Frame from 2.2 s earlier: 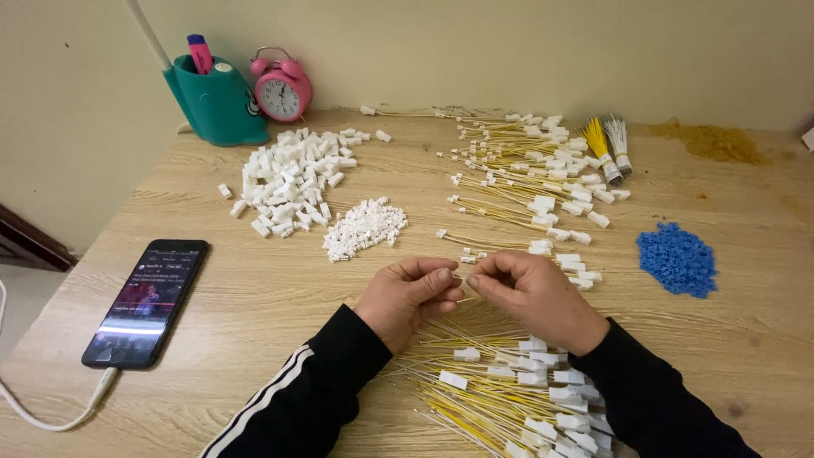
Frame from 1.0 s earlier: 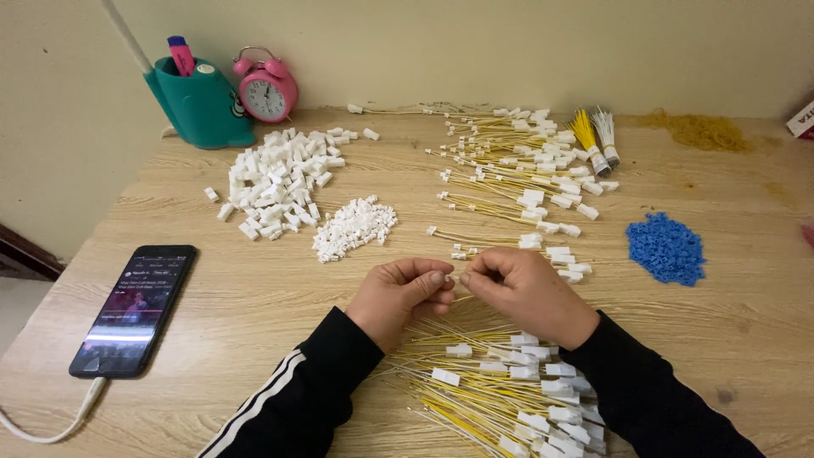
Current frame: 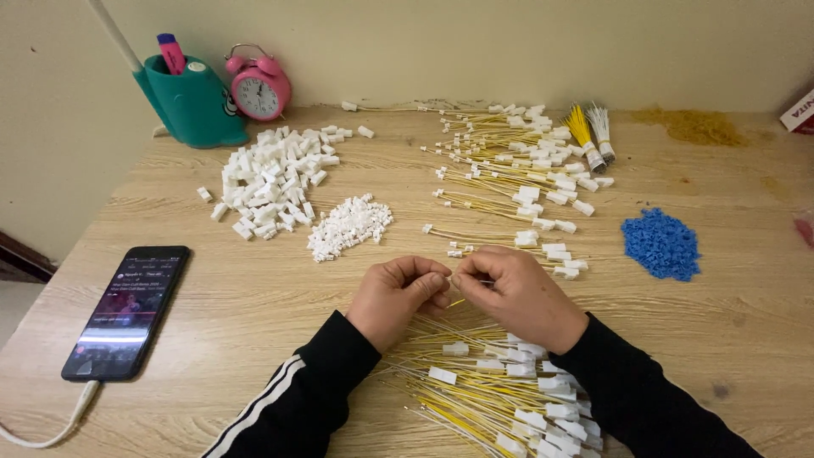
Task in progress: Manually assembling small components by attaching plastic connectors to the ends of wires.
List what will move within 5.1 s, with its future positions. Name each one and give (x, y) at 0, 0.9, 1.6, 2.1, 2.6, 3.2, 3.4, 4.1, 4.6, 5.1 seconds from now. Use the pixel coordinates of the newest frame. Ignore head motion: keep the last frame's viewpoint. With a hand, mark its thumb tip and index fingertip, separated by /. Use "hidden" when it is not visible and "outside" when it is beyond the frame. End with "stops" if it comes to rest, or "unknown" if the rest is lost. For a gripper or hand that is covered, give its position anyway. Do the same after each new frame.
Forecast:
yellow and white wire pair with white plug: (483, 288) (479, 283) (474, 279) (463, 269) stops
small white plastic connector: (448, 279) (445, 275) (446, 273) (436, 267) (436, 268) (437, 269) stops
left hand: (441, 276)/(446, 274) (439, 274)/(437, 255) (441, 271)/(434, 251) (427, 264)/(426, 247) (429, 265)/(428, 248) (430, 267)/(429, 250) (430, 268)/(429, 251) stops
right hand: (456, 278)/(459, 288) (454, 273)/(454, 279) (448, 271)/(444, 275) (449, 269)/(440, 274) (450, 270)/(454, 280) (453, 272)/(456, 274) (454, 271)/(455, 276) stops

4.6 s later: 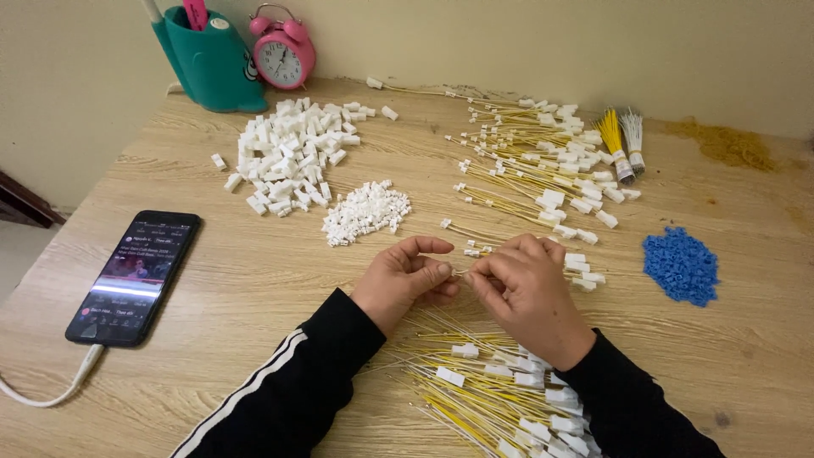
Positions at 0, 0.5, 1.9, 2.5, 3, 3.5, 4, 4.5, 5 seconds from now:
yellow and white wire pair with white plug: (490, 276) (488, 276) (522, 271) (522, 271) hidden hidden hidden hidden hidden
yellow and white wire pair with white plug: hidden hidden (470, 336) (495, 281) (497, 266) (506, 257) (500, 271) (500, 275) (501, 283)
small white plastic connector: (453, 271) (455, 274) (467, 261) (467, 261) (467, 261) (467, 261) hidden hidden hidden
left hand: (448, 268)/(449, 251) (451, 272)/(449, 251) (453, 273)/(455, 256) (445, 255)/(455, 263) (431, 245)/(439, 246) (432, 245)/(441, 248) (454, 264)/(459, 262) (460, 268)/(454, 251) (399, 236)/(398, 232)
right hand: (471, 276)/(472, 283) (469, 276)/(469, 282) (489, 357)/(517, 355) (529, 304)/(542, 316) (539, 293)/(529, 280) (551, 274)/(540, 239) (473, 274)/(465, 268) (485, 270)/(479, 277) (478, 287)/(474, 284)

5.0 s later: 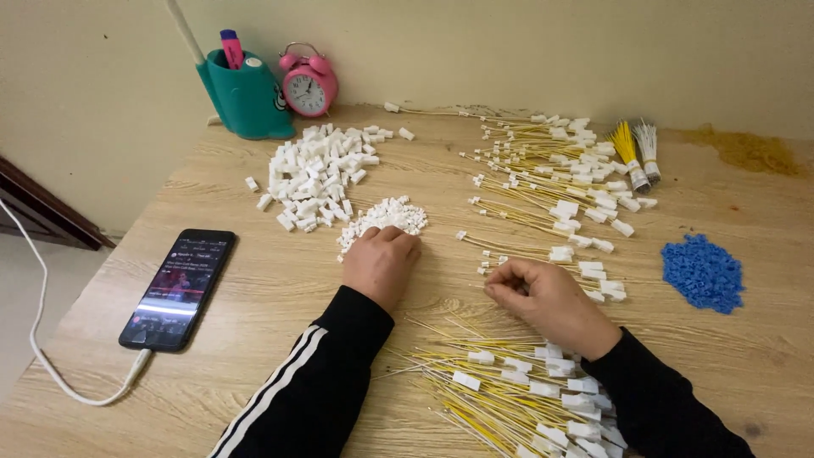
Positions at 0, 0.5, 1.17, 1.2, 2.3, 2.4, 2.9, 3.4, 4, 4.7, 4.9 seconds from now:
left hand: (417, 248)/(416, 244) (418, 255)/(418, 248) (466, 278)/(470, 269) (467, 280)/(470, 271) (472, 286)/(475, 275) (472, 286)/(476, 275) (477, 289)/(480, 278) (465, 275)/(467, 267) (467, 281)/(470, 272) (470, 286)/(473, 276) (472, 286)/(476, 276)

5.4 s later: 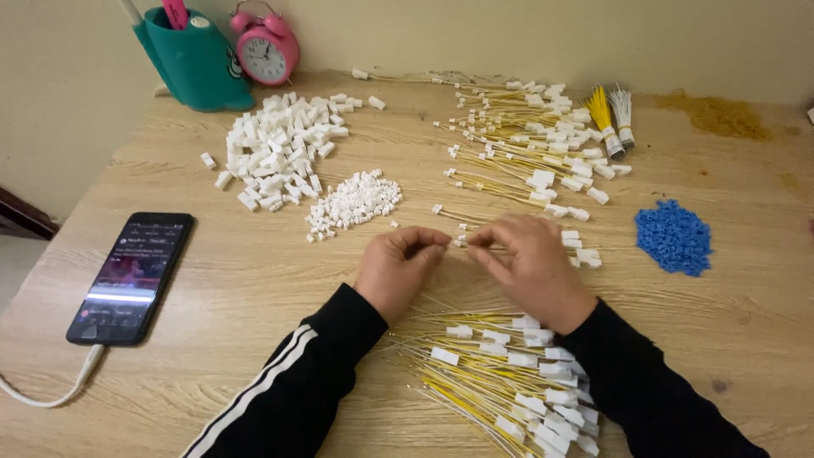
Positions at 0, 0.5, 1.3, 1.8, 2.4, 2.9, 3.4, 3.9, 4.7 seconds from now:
yellow and white wire pair with white plug: (417, 331) (417, 330) (427, 308) (453, 317) (468, 316) (490, 285) (490, 272) (484, 268) (504, 262)
small white plastic connector: (452, 242) (447, 236) (440, 227) stops
left hand: (444, 254)/(450, 241) (430, 249)/(438, 228) (450, 285)/(453, 284) (455, 300)/(453, 310) (458, 282)/(456, 287) (454, 286)/(454, 290) (448, 273)/(449, 274) (450, 270)/(449, 268) (380, 221)/(386, 210)
right hand: (473, 251)/(472, 249) (455, 340)/(469, 328) (484, 297)/(475, 288) (505, 319)/(495, 301) (533, 341)/(521, 322) (559, 303)/(546, 283) (478, 276)/(470, 267) (459, 263)/(452, 266) (486, 258)/(485, 260)

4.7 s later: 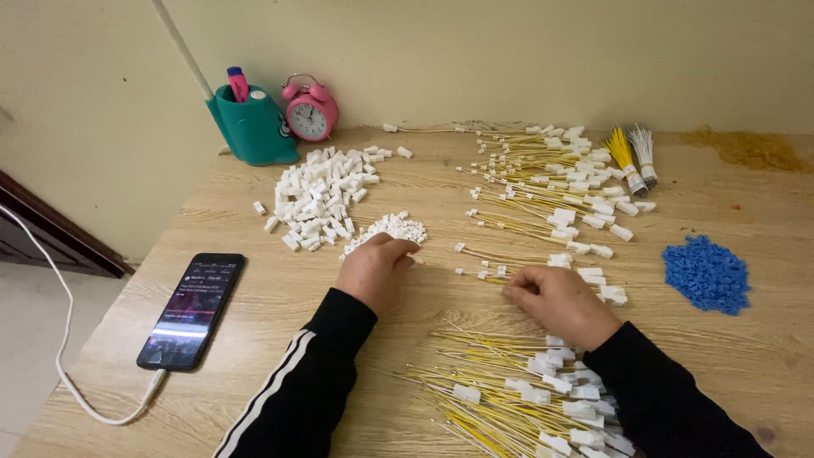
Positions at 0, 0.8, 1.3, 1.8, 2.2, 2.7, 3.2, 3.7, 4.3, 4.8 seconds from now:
yellow and white wire pair with white plug: (528, 298) (520, 298) (515, 298) (513, 298) (513, 298) (513, 300) (512, 304) (508, 295) (511, 291) (512, 290)
small white plastic connector: hidden (465, 281) (469, 281) (473, 286) (474, 286) (477, 286) (481, 293) (467, 280) (471, 284) (474, 286)
left hand: (409, 259)/(415, 248) (463, 283)/(468, 274) (465, 278)/(471, 273) (468, 285)/(473, 275) (469, 286)/(471, 275) (471, 288)/(470, 275) (478, 292)/(475, 282) (460, 281)/(458, 269) (466, 285)/(464, 272) (468, 288)/(467, 274)
right hand: (509, 294)/(509, 295) (496, 292)/(490, 290) (493, 284)/(487, 290) (494, 287)/(492, 298) (494, 285)/(492, 298) (491, 288)/(494, 300) (488, 290)/(490, 300) (480, 290)/(482, 302) (486, 286)/(495, 298) (487, 288)/(493, 296)

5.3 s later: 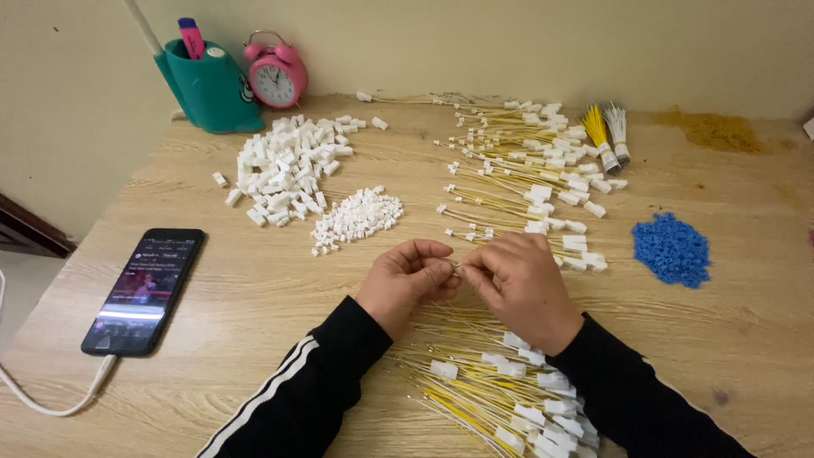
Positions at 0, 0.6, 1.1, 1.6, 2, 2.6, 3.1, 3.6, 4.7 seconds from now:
yellow and white wire pair with white plug: (490, 272) (491, 272) (488, 255) stops
yellow and white wire pair with white plug: hidden hidden hidden (477, 311) (475, 311) (475, 316) (490, 300) (501, 277) (491, 276)
small white plastic connector: (455, 267) (456, 265) (440, 253) (437, 234) stops
left hand: (451, 267)/(449, 253) (451, 265)/(448, 253) (437, 255)/(434, 241) (435, 260)/(438, 240) (438, 264)/(444, 246) (441, 270)/(449, 255) (442, 273)/(449, 261) (432, 252)/(453, 258) (457, 273)/(456, 251)
right hand: (464, 269)/(467, 273) (463, 264)/(465, 272) (472, 255)/(469, 259) (528, 324)/(528, 313) (524, 316)/(531, 313) (526, 315)/(520, 307) (547, 310)/(542, 298) (557, 295)/(548, 292) (473, 270)/(466, 271)

